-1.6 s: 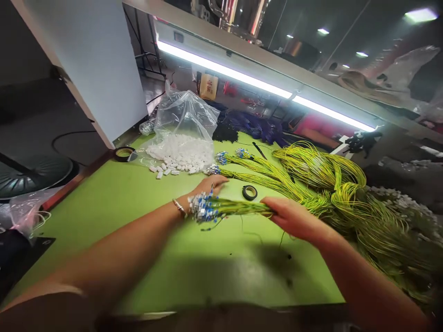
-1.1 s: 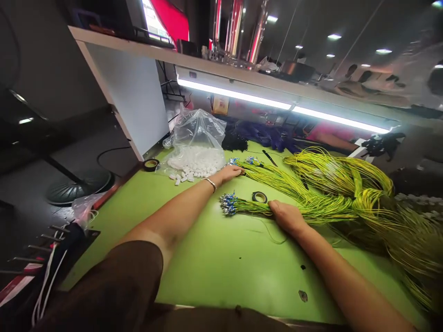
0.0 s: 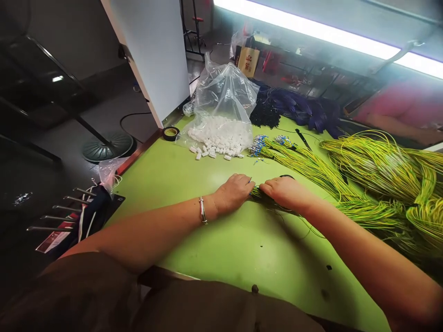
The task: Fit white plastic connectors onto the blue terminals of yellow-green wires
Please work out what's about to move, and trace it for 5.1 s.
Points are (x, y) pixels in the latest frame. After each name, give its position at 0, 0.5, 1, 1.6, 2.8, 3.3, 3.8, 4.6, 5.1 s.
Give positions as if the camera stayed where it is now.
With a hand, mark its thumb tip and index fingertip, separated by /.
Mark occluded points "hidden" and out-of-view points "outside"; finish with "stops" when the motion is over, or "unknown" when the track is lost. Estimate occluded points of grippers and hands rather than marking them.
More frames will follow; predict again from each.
yellow-green wire bundle with blue terminals: (322, 208) (327, 209) (328, 208) (326, 211) (334, 210) (329, 205) (309, 208) (315, 210) (319, 209)
left hand: (251, 192)/(251, 189) (251, 192)/(251, 189) (251, 191)/(251, 189) (250, 189)/(259, 177) (253, 186)/(262, 176) (254, 187)/(261, 174) (238, 157)/(243, 160) (248, 180)/(247, 181) (254, 188)/(257, 187)
right hand: (268, 191)/(268, 193) (269, 190)/(268, 193) (265, 187)/(261, 189) (271, 179)/(266, 181) (435, 149)/(427, 151) unknown

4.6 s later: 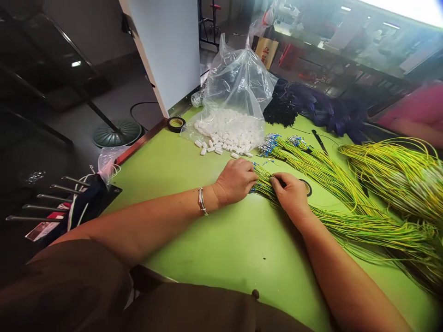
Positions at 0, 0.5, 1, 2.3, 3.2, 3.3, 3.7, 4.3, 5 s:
left hand: (256, 182)/(254, 183) (262, 191)/(266, 190) (259, 183)/(258, 189) (262, 186)/(257, 189) (261, 182)/(263, 184) (264, 185)/(262, 189) (265, 187)/(260, 190) (265, 186)/(265, 183) (261, 181)/(261, 185)
right hand: (271, 178)/(270, 178) (276, 190)/(271, 187) (275, 186)/(272, 189) (275, 190)/(273, 190) (283, 176)/(280, 177) (280, 177)/(277, 177) (276, 181)/(273, 178) (275, 183)/(274, 187) (276, 187)/(276, 190)

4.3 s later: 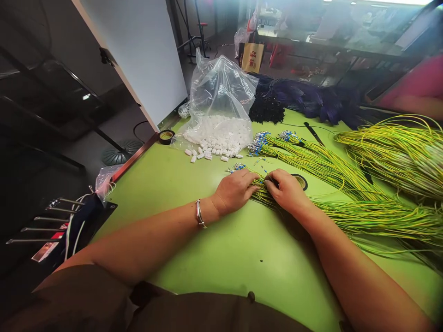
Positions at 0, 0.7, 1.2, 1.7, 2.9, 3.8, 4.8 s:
yellow-green wire bundle with blue terminals: (325, 211) (326, 211) (332, 211) (309, 211) (315, 211) (313, 209) (305, 209)
white plastic connector: hidden hidden hidden hidden (249, 181) (250, 185) (252, 231)
left hand: (255, 186)/(256, 182) (251, 181)/(252, 184) (259, 193)/(258, 190) (238, 163)/(242, 165) (254, 176)/(252, 179) (257, 177)/(248, 185) (264, 218)/(250, 213)
right hand: (266, 181)/(265, 185) (267, 185)/(267, 188) (274, 177)/(272, 180) (255, 189)/(255, 191) (265, 185)/(265, 188) (260, 190)/(257, 191) (254, 192)/(254, 189)

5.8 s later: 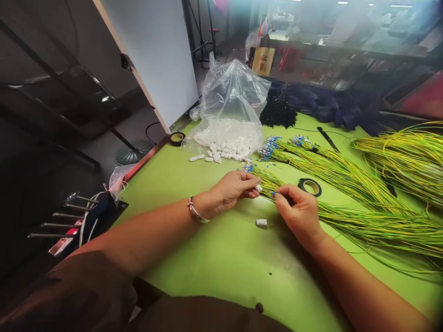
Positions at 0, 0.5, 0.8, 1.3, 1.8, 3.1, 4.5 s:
yellow-green wire bundle with blue terminals: (331, 216) (329, 216) (329, 215) (329, 215) (328, 214) (312, 209) (307, 210)
white plastic connector: (259, 188) (262, 188) (264, 190) (265, 190) (267, 192) (274, 229) (274, 229)
left hand: (265, 180)/(259, 186) (267, 182)/(263, 186) (267, 186)/(262, 187) (269, 188)/(264, 189) (271, 190)/(265, 191) (241, 154)/(234, 168) (199, 138)/(200, 140)
right hand: (277, 196)/(275, 201) (275, 195)/(273, 200) (275, 196)/(273, 200) (275, 198)/(274, 203) (272, 197)/(268, 199) (257, 201)/(258, 202) (258, 207)/(255, 201)

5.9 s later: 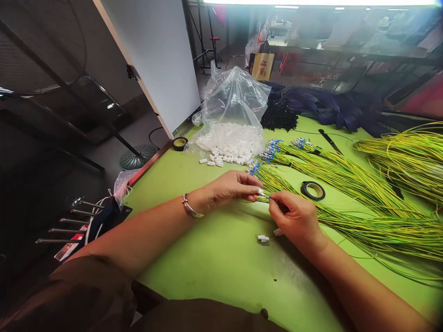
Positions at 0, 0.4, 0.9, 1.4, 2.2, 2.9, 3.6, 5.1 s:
white plastic connector: (260, 192) (260, 192) (260, 191) (262, 194) (265, 201) (264, 200) (253, 201) (266, 219)
left hand: (265, 193)/(264, 188) (266, 193)/(263, 191) (265, 191)/(261, 194) (267, 194)/(262, 197) (268, 203)/(262, 202) (267, 201)/(262, 201) (259, 183)/(260, 187) (235, 165)/(239, 165)
right hand: (273, 202)/(270, 204) (275, 202)/(270, 204) (277, 201)/(271, 201) (275, 201)/(271, 203) (271, 205)/(268, 211) (270, 205)/(266, 210) (258, 208)/(262, 210) (271, 190)/(272, 191)

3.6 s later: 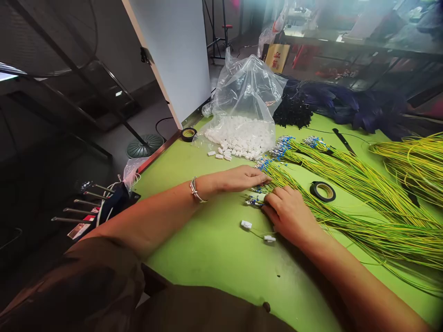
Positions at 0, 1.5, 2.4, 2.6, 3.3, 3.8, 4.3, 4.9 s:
white plastic connector: (260, 197) (275, 216) stops
white plastic connector: hidden (248, 154) (269, 184) (266, 184) (268, 185) (269, 189) stops
left hand: (269, 180)/(269, 184) (244, 160)/(248, 160) (274, 187)/(270, 187) (271, 185)/(268, 179) (271, 189)/(270, 179) (274, 188)/(265, 184) (275, 188)/(266, 185) (273, 191)/(266, 185)
right hand: (264, 205)/(269, 207) (280, 188)/(281, 189) (280, 191)/(279, 191) (279, 191)/(278, 194) (283, 194)/(282, 194) (278, 194)/(278, 195) (277, 193)/(279, 196) (280, 195)/(281, 198)

